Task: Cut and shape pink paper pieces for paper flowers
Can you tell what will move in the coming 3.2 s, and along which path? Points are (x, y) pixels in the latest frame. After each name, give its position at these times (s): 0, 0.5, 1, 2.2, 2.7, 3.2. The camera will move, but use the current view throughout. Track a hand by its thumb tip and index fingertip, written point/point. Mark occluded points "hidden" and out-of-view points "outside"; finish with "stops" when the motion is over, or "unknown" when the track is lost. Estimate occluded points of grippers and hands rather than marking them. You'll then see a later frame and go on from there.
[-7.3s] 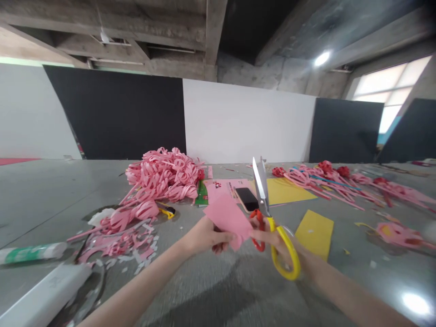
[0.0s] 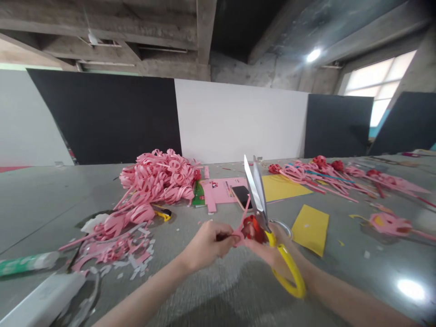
scissors with yellow and red handles: (268, 234) (276, 232) (260, 228) hidden hidden hidden
small pink paper sheet: (243, 221) (255, 216) (221, 198) (237, 198) (242, 217) (238, 223)
left hand: (239, 238)/(232, 252) (246, 232)/(249, 247) (215, 207)/(214, 222) (219, 207)/(215, 221) (216, 209)/(211, 222) (214, 214)/(208, 225)
right hand: (246, 239)/(253, 242) (249, 231)/(254, 239) (248, 232)/(257, 248) unknown

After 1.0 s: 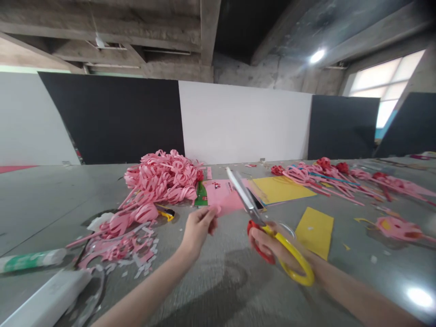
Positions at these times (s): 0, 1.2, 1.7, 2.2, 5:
scissors with yellow and red handles: (264, 229) hidden hidden hidden (258, 239)
small pink paper sheet: (225, 199) (240, 199) (245, 218) (242, 224) (249, 291)
left hand: (219, 208)/(217, 222) (222, 208)/(219, 221) (220, 210)/(215, 222) (218, 215)/(212, 226) (244, 262)/(235, 272)

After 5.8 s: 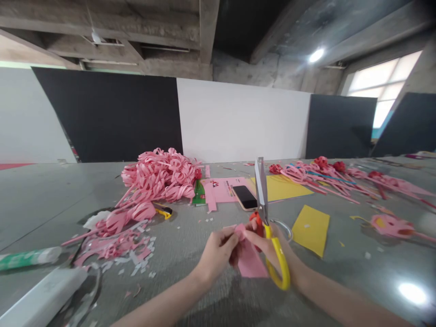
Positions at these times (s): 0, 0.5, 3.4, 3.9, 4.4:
scissors with yellow and red handles: (267, 230) (261, 235) hidden hidden (258, 240)
small pink paper sheet: (250, 257) (217, 213) (229, 226) (223, 228) (220, 232)
left hand: (242, 229)/(240, 248) (210, 205)/(209, 219) (220, 208)/(218, 223) (218, 210)/(211, 221) (214, 217)/(206, 226)
right hand: (246, 230)/(255, 235) (259, 235)/(265, 255) unknown

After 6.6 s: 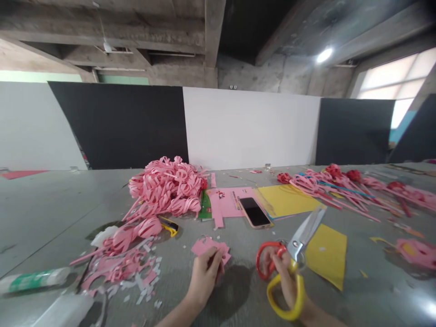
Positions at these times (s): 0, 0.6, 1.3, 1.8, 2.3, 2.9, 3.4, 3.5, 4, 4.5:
scissors with yellow and red handles: (292, 262) (263, 257) (238, 226) (241, 231) stops
round pink paper cutout: (221, 250) (221, 248) (218, 244) (224, 252) (224, 247) (227, 252) (227, 250) (229, 248) (220, 238) (193, 225)
left hand: (223, 249)/(223, 266) (222, 248)/(221, 262) (219, 243)/(219, 257) (227, 249)/(224, 266) (228, 249)/(229, 245) (227, 248)/(227, 254) (226, 254)/(229, 249) (226, 253)/(229, 249) (216, 235)/(217, 236) (195, 222)/(192, 224)
right hand: (270, 258)/(272, 268) (263, 258)/(269, 267) (237, 223)/(238, 222) (231, 250)/(229, 244) (230, 246)/(229, 252) (230, 247)/(228, 255) (232, 247)/(230, 256) (232, 246)/(230, 254) (234, 246)/(232, 242) (274, 239)/(275, 235)

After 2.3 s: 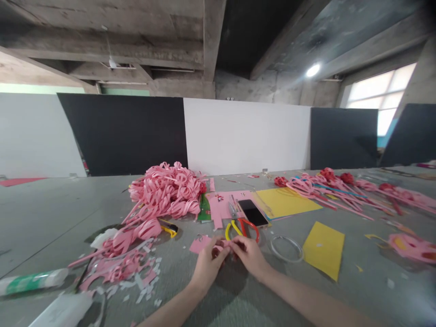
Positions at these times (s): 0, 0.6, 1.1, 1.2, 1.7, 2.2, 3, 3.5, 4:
round pink paper cutout: (224, 243) (227, 249) (227, 247) (228, 245) (220, 235) (193, 226) stops
coil of white wire: (287, 249) (287, 249) (287, 249) (287, 249) (287, 249) (286, 251) (287, 252) (239, 240) (192, 228)
left hand: (228, 246)/(228, 243) (227, 245)/(227, 252) (226, 251)/(229, 247) (226, 251)/(229, 247) (216, 233)/(217, 235) (195, 224)/(192, 226) (193, 227)/(192, 233) (183, 210)/(185, 214) (167, 215)/(165, 220)
right hand: (230, 243)/(229, 250) (230, 245)/(228, 253) (231, 244)/(230, 254) (232, 243)/(230, 253) (234, 243)/(231, 241) (272, 237)/(273, 233) (282, 253)/(274, 247) (278, 242)/(274, 245) (196, 245)/(192, 242)

